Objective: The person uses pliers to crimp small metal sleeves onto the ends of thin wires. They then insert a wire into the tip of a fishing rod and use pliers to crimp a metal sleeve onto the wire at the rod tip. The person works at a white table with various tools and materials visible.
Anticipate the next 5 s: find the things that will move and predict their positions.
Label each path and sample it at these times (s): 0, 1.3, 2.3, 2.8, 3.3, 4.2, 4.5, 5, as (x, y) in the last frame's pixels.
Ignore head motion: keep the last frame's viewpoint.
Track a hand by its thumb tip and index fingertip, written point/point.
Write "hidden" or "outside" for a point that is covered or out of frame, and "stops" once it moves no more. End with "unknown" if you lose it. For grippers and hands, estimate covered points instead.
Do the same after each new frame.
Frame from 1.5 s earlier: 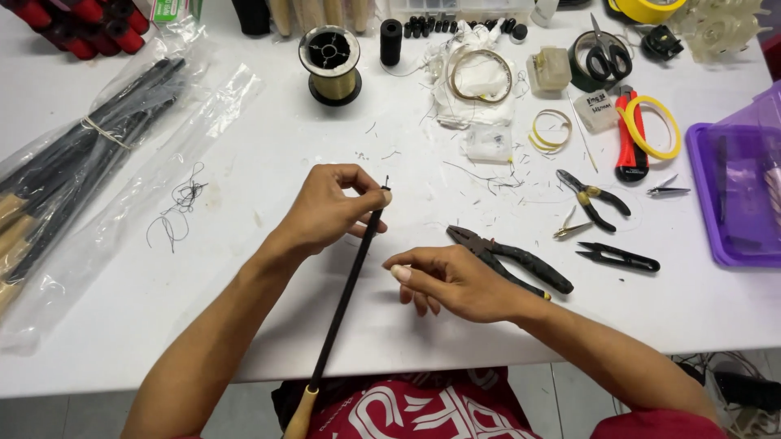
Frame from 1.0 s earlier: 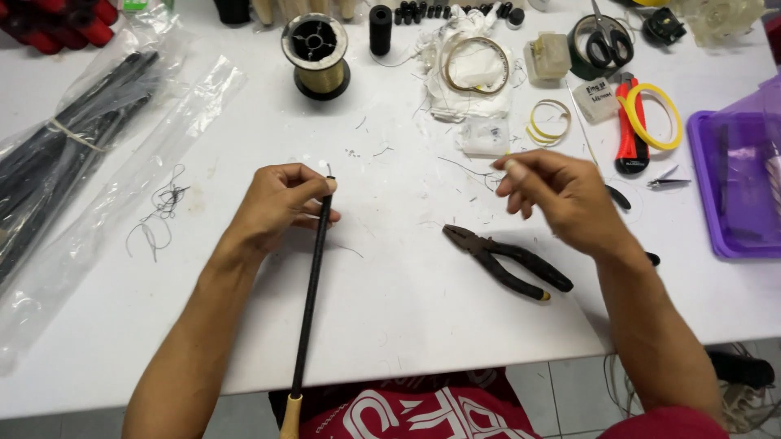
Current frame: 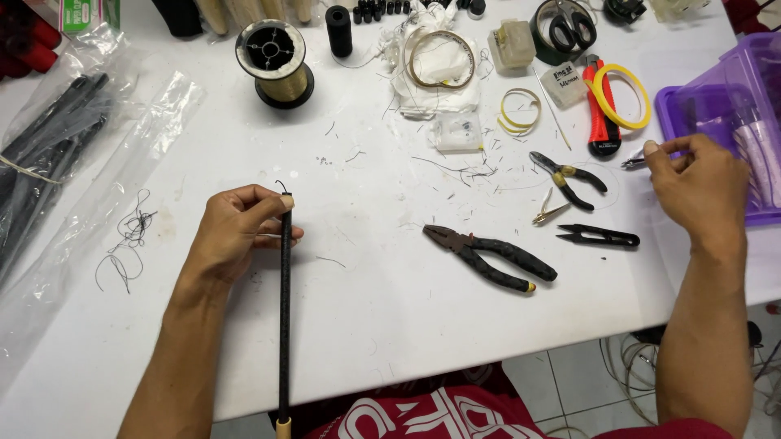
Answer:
silver nail clipper: (637, 161) (363, 202) (297, 142) (303, 143) (302, 143) (299, 151) stops
right hand: (649, 145)/(661, 155) (371, 208)/(385, 216) (320, 156)/(324, 133) (327, 159)/(331, 136) (326, 157)/(331, 135) (325, 166)/(327, 144) stops

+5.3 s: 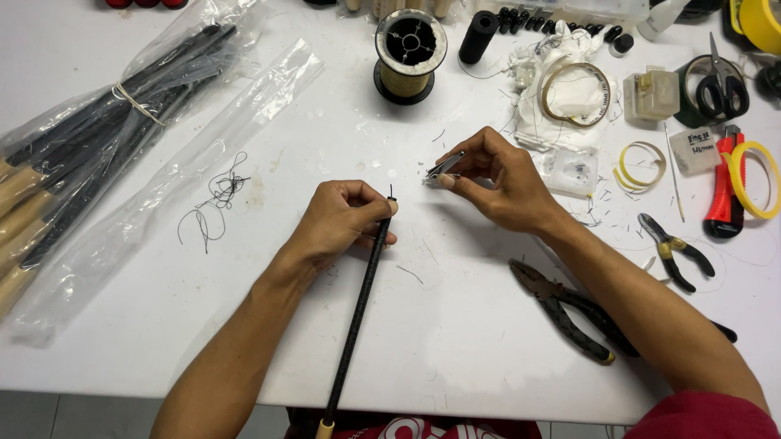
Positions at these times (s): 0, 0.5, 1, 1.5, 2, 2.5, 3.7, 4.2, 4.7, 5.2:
black fishing rod with wooden handle: (358, 317) (357, 318) (356, 319) (356, 319) (355, 319) (355, 319) (356, 319) (395, 334) (424, 341) (415, 338)
silver nail clipper: (444, 167) (464, 179) (471, 160) (471, 142) (441, 164) (441, 168) (461, 167) (595, 181) (620, 175) (614, 177)
left hand: (396, 210)/(393, 215) (396, 211)/(394, 215) (394, 214)/(393, 214) (393, 214)/(392, 215) (394, 212)/(393, 214) (394, 211)/(392, 215) (395, 212)/(393, 215) (443, 236)/(427, 245) (474, 246)/(456, 254) (458, 243)/(440, 252)
right hand: (445, 183)/(451, 156) (461, 192)/(472, 168) (467, 173)/(480, 150) (466, 156)/(481, 132) (443, 178)/(448, 154) (444, 180)/(447, 158) (464, 179)/(468, 158) (593, 189)/(624, 181) (616, 182)/(642, 176) (612, 181)/(631, 176)

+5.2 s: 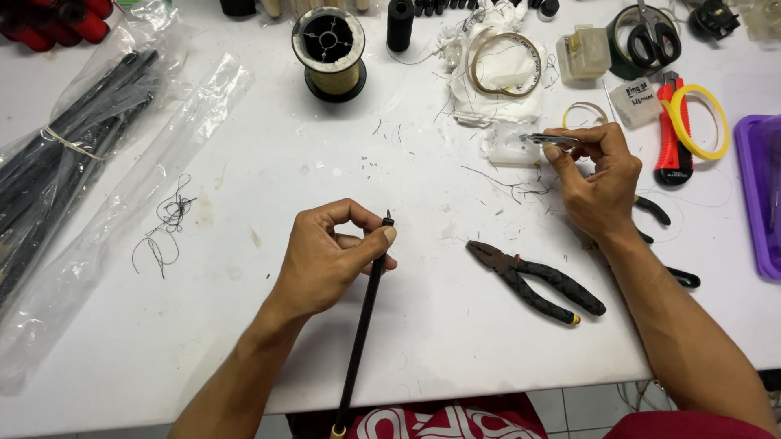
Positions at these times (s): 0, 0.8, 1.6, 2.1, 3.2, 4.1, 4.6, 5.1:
black fishing rod with wooden handle: (362, 329) (361, 330) (397, 361) (402, 374) (389, 406) (383, 411) stops
silver nail clipper: (549, 140) (551, 140) (566, 220) (521, 302) (510, 306) stops
left hand: (394, 230)/(379, 241) (394, 231)/(379, 241) (453, 269)/(436, 275) (466, 285)/(452, 286) (468, 292)/(459, 281) (463, 289)/(454, 280) stops
right hand: (549, 145)/(565, 137) (547, 146)/(566, 138) (564, 242)/(609, 226) (527, 319)/(573, 316) (516, 323)/(561, 330) (514, 327)/(553, 328) stops

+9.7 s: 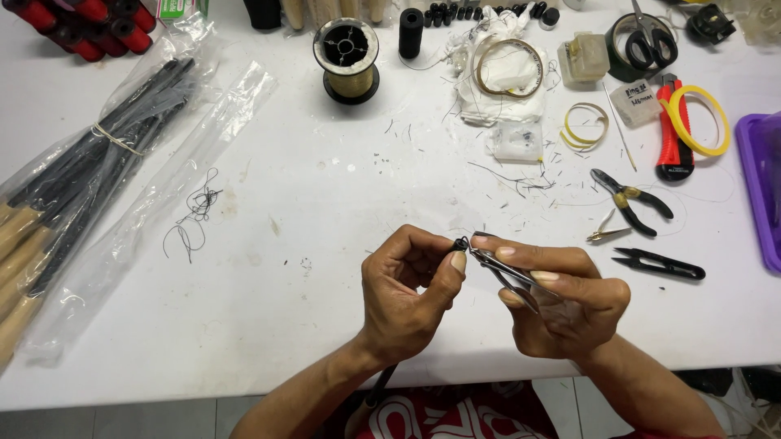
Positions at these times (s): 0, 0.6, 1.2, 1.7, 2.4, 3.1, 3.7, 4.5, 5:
black fishing rod with wooden handle: (387, 372) (388, 372) (388, 371) (388, 372) (390, 370) (393, 362) (337, 363) (595, 180) (477, 188)
silver nail clipper: (505, 272) (502, 272) (504, 271) (507, 271) (510, 270) (530, 251) (459, 289) (470, 321) (480, 353)
left hand: (460, 258)/(453, 258) (461, 259)/(454, 258) (462, 257)/(454, 257) (461, 257)/(454, 258) (462, 258)/(455, 257) (461, 254)/(450, 248) (399, 226)/(396, 217) (767, 283)/outside (523, 276)/(526, 266)
right hand: (512, 292)/(550, 284) (509, 290)/(544, 286) (509, 291)/(546, 283) (512, 293)/(550, 282) (514, 293)/(554, 279) (524, 264)/(556, 226) (450, 297)/(454, 280) (444, 224)/(440, 185) (436, 148)/(436, 123)

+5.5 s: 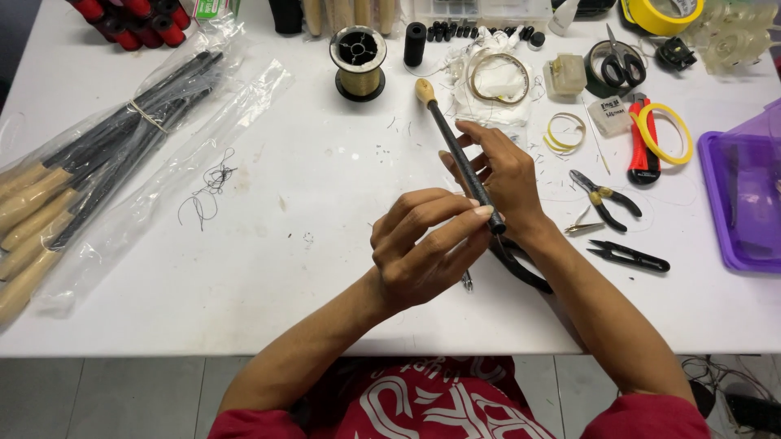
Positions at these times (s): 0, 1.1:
right hand: (447, 151)/(459, 122) (456, 161)/(466, 139)

